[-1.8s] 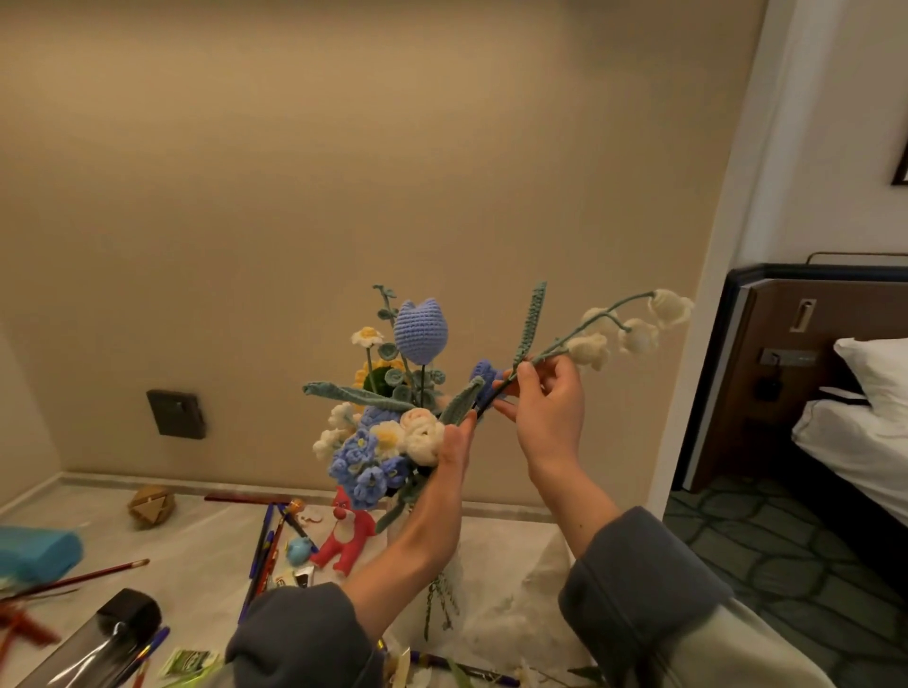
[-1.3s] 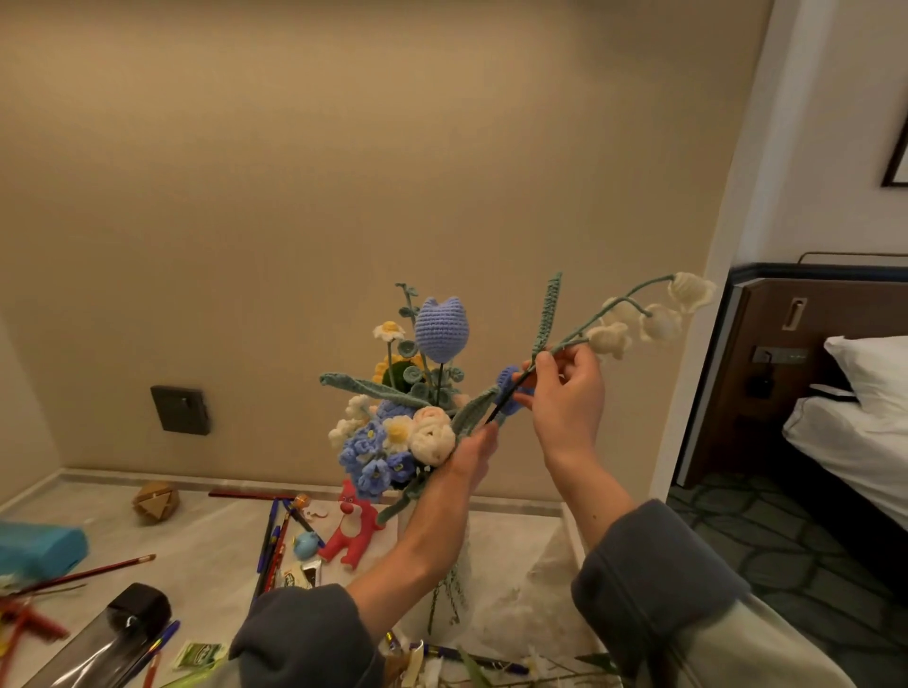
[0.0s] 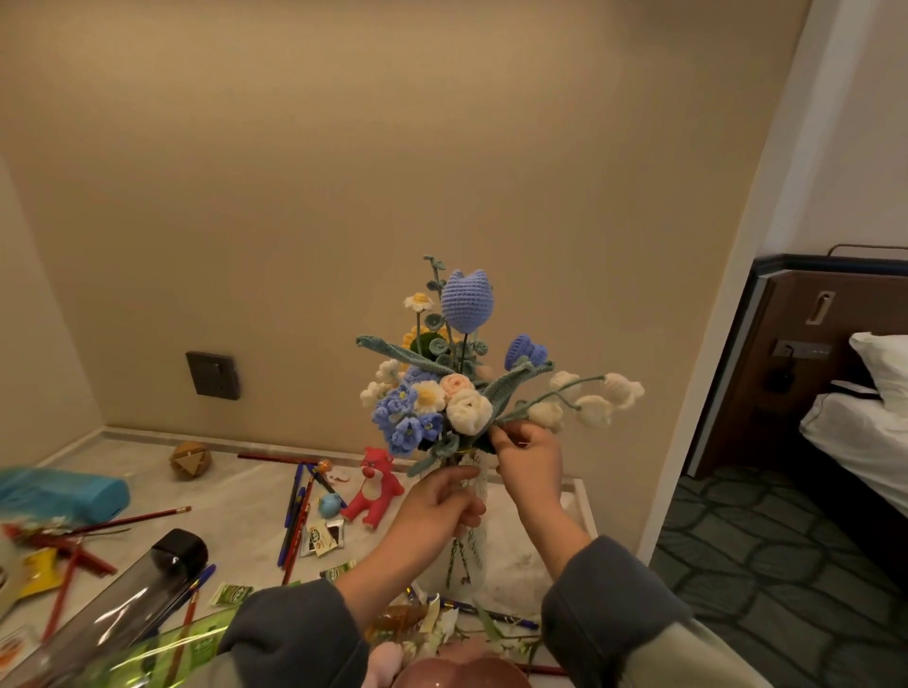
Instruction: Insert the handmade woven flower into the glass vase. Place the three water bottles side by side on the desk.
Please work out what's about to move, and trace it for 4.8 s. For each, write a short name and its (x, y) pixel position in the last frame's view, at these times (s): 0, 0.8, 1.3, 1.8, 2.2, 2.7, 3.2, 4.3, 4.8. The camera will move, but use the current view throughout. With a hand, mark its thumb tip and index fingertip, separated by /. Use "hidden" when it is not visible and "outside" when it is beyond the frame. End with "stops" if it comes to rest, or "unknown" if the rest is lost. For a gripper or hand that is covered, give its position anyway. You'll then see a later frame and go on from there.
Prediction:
crocheted white lily-of-the-valley stem: (563, 393) (555, 405) (603, 385) (657, 358) (665, 359) (653, 361) stops
glass vase with crocheted bouquet: (460, 542) (460, 542) (487, 496) (543, 478) (550, 479) (553, 468) stops
left hand: (464, 489)/(481, 469) (411, 503)/(408, 466) (460, 482)/(472, 459) (520, 466)/(529, 438) (527, 470)/(533, 438) (468, 457)/(474, 450) (330, 523)/(345, 509) outside outside
right hand: (490, 426)/(487, 433) (447, 498)/(476, 456) (474, 473)/(517, 425) (536, 457)/(547, 428) (542, 456)/(561, 427) (530, 461)/(563, 460) (404, 507)/(415, 490) (32, 532)/(75, 500) outside

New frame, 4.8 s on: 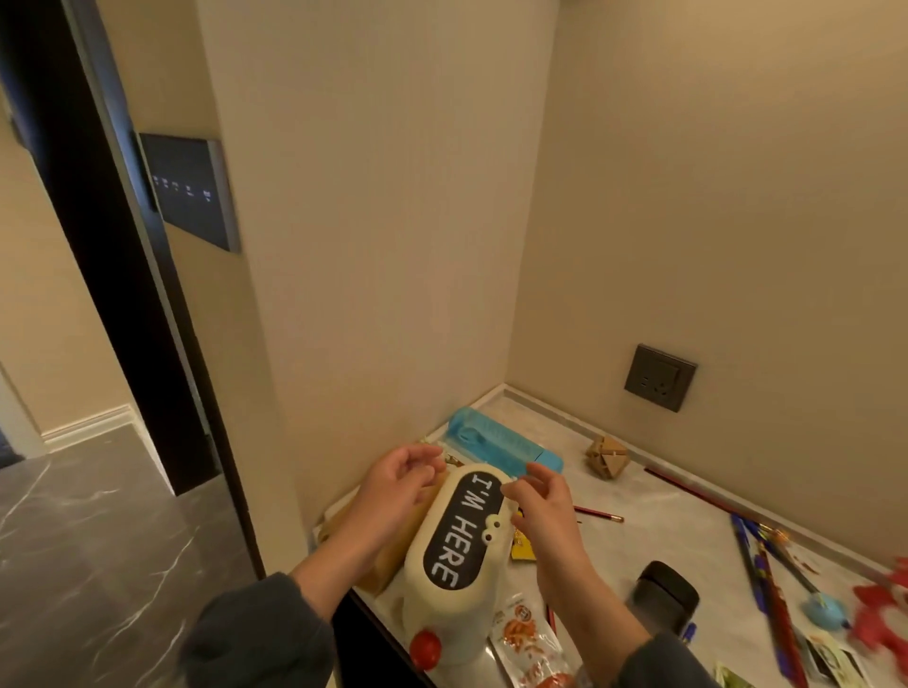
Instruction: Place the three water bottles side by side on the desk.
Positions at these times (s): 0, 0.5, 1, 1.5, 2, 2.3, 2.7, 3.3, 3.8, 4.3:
blue water bottle: (504, 444) (504, 444) (502, 446) (525, 430) (634, 448) (752, 479) outside outside outside outside
left hand: (428, 466)/(441, 450) (489, 428)/(497, 416) (505, 424)/(513, 410) (524, 434)/(541, 405) (663, 450)/(668, 413) (792, 448)/(776, 439) outside outside outside outside
right hand: (503, 482)/(521, 458) (538, 464)/(557, 440) (512, 471)/(539, 444) (544, 436)/(559, 427) (689, 403)/(700, 426) (843, 436)/(813, 447) outside outside outside outside

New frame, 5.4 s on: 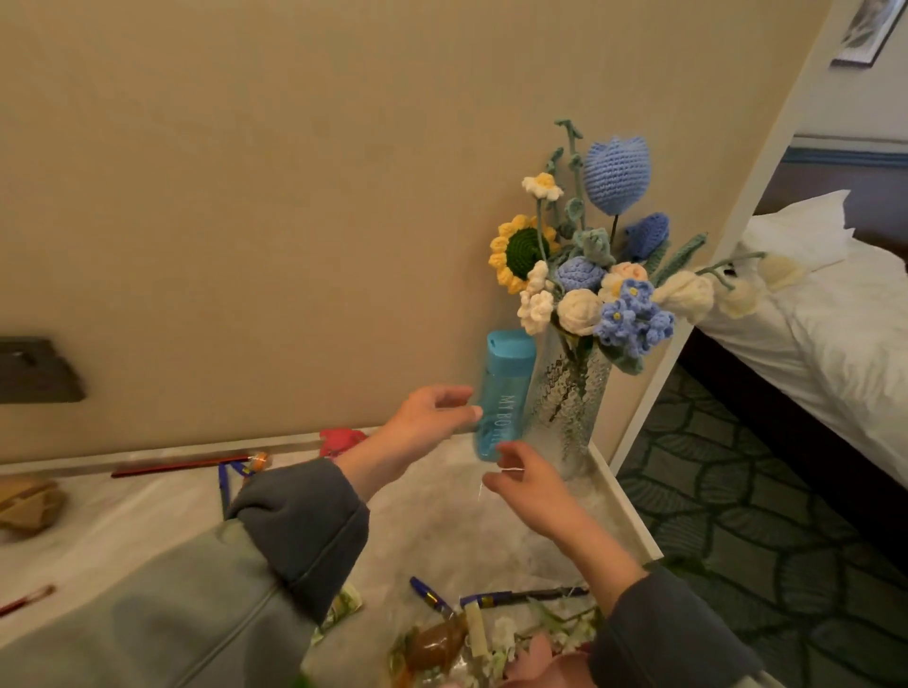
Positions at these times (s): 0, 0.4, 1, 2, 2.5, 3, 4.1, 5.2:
green water bottle: outside outside outside (327, 549) (393, 436) (407, 407) stops
left hand: (480, 411)/(473, 392) (369, 532)/(385, 503) outside/(243, 675) (312, 506)/(342, 472) (386, 423)/(372, 380) (397, 425)/(381, 368) (150, 536)/(166, 504) outside
right hand: (480, 473)/(493, 440) (409, 533)/(416, 481) outside/(289, 632) (355, 529)/(346, 473) (391, 474)/(406, 419) (405, 444)/(420, 395) (223, 532)/(253, 468) outside/(12, 686)

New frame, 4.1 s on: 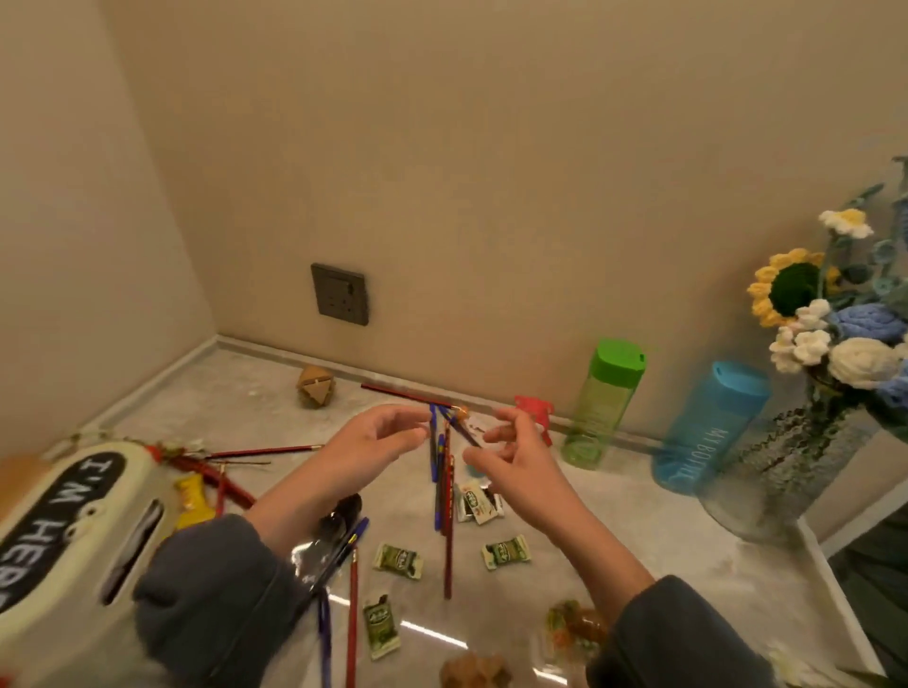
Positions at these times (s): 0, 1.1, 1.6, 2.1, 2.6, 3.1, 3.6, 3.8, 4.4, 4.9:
black water bottle: (324, 546) (256, 555) (459, 521) (658, 488) (667, 442) (654, 442) (659, 420) stops
left hand: (427, 429)/(438, 411) (283, 532)/(286, 494) (466, 526)/(458, 466) (634, 509)/(628, 438) (636, 462)/(660, 421) (622, 496)/(611, 461) (636, 477)/(637, 444) (635, 474)/(634, 438) (590, 468)/(584, 451) (598, 468)/(594, 420)
right hand: (463, 448)/(487, 409) (316, 548)/(330, 490) (487, 504)/(503, 478) (643, 487)/(675, 450) (634, 457)/(679, 435) (628, 503)/(624, 505) (639, 491)/(629, 475) (638, 486)/(627, 469) (629, 485)/(622, 469) (624, 478)/(618, 461)

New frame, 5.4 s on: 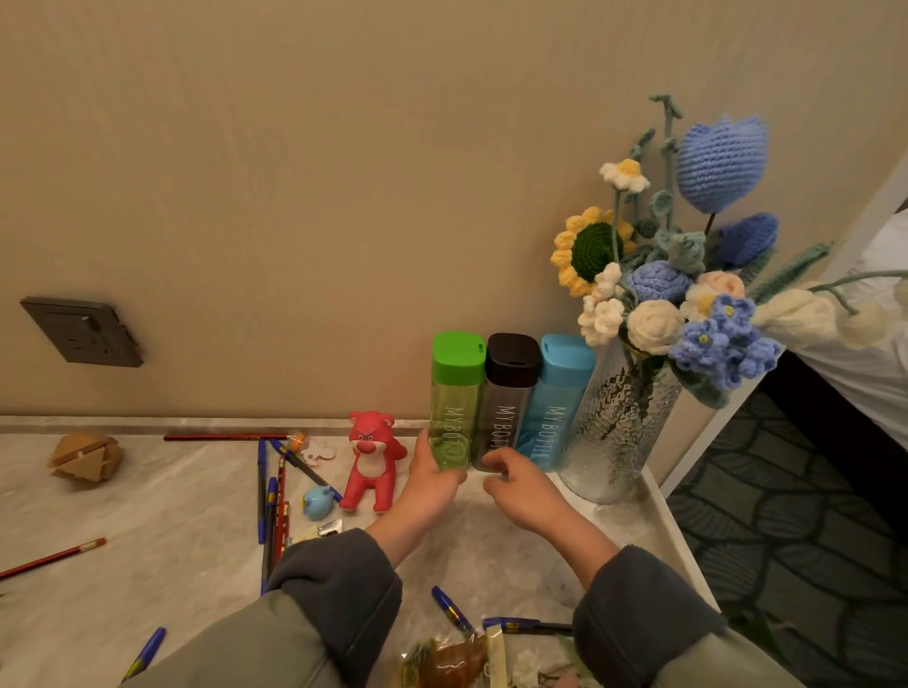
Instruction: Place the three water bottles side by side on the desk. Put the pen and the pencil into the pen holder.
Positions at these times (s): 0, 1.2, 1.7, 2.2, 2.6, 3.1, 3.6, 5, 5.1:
green water bottle: (455, 400) (381, 438) stops
cream "I'M HERE" tissue box: hidden hidden hidden outside outside (78, 560) (109, 541) stops
left hand: (461, 476)/(441, 423) outside/(1, 560) outside outside outside outside outside outside outside
right hand: (486, 477)/(480, 456) (89, 591)/(79, 563) outside outside outside (72, 599)/(88, 528) outside outside outside

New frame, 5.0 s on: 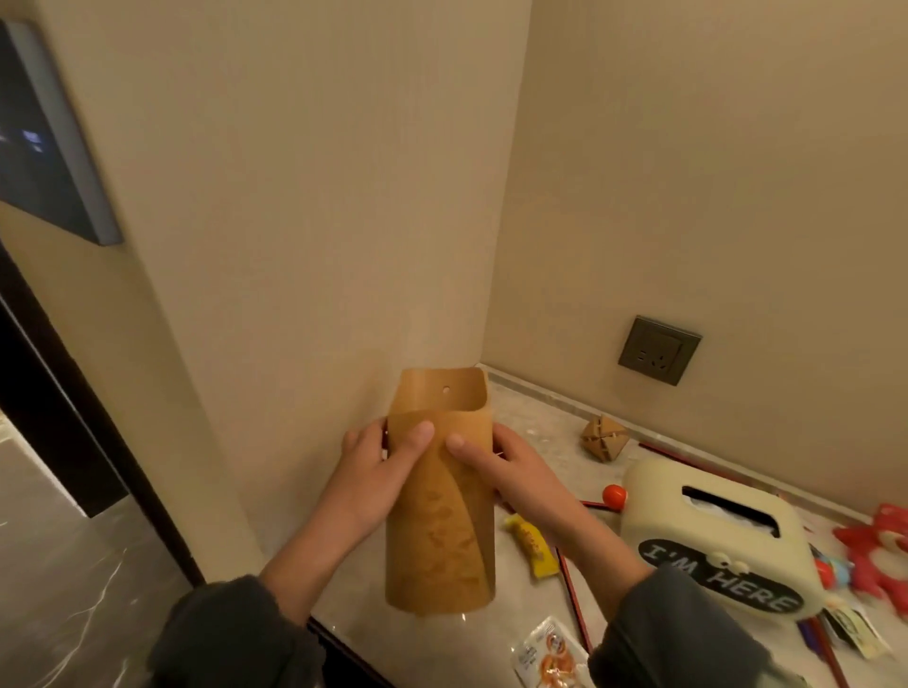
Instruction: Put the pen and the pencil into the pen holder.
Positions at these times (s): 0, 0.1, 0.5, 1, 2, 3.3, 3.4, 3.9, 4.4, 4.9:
bamboo pen holder: (440, 492) (462, 452) (516, 358) (520, 365) stops
blue ballpoint pen: (434, 551) (434, 551) (434, 551) (434, 551) (436, 550) (525, 425) (523, 413) (505, 319) (517, 314) hidden
red pencil: (544, 525) (544, 525) (544, 525) (544, 525) (544, 525) (545, 470) (543, 463) (512, 344) (526, 321) (521, 333)
red pencil: (573, 599) (573, 599) (573, 599) (573, 599) (604, 599) (607, 529) (607, 517) (550, 326) (534, 326) (529, 334)
sprig of small white flowers: (474, 474) (474, 474) (474, 474) (474, 474) (474, 474) (529, 386) (529, 373) (519, 436) stops
left hand: (430, 419)/(408, 421) (454, 394)/(433, 385) (511, 359)/(483, 318) (511, 375)/(485, 341) (462, 539)/(452, 516) (533, 413)/(546, 419) (534, 400)/(544, 410) (510, 310)/(521, 309) (525, 318)/(530, 307) (513, 347)/(509, 320)
right hand: (447, 434)/(451, 419) (469, 410)/(474, 390) (516, 376)/(532, 330) (520, 383)/(531, 347) (542, 529)/(540, 505) (537, 442)/(526, 455) (534, 427)/(523, 446) (570, 279)/(556, 310) (528, 309)/(532, 328) (522, 341)/(518, 343)

